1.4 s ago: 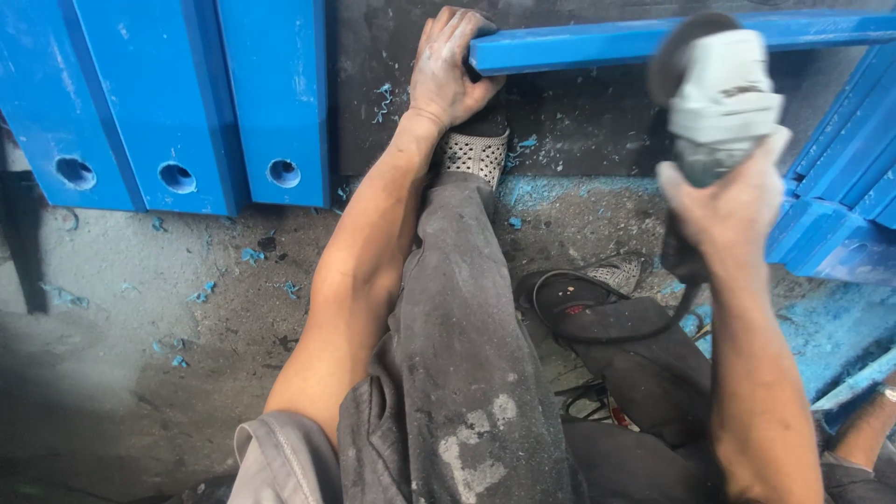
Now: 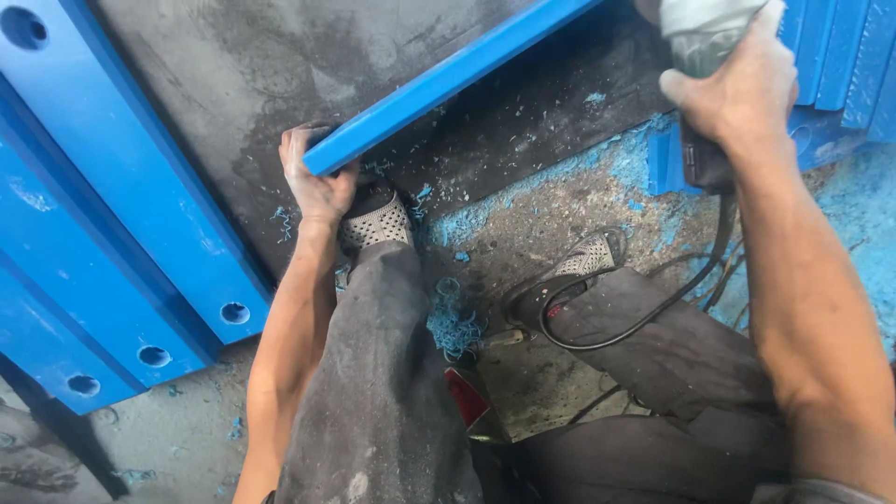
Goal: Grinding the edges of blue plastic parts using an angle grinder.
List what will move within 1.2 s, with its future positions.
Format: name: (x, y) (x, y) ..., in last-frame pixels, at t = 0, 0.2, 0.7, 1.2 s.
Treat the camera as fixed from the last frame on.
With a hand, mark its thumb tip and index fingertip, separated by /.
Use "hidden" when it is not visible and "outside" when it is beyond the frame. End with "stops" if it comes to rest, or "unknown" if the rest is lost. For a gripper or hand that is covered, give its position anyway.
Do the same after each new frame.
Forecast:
white corded angle grinder: (710, 56) (652, 54) (723, 41) (744, 61)
right hand: (666, 84)/(751, 25) (624, 99)/(696, 40) (686, 51)/(753, 6) (704, 81)/(780, 23)

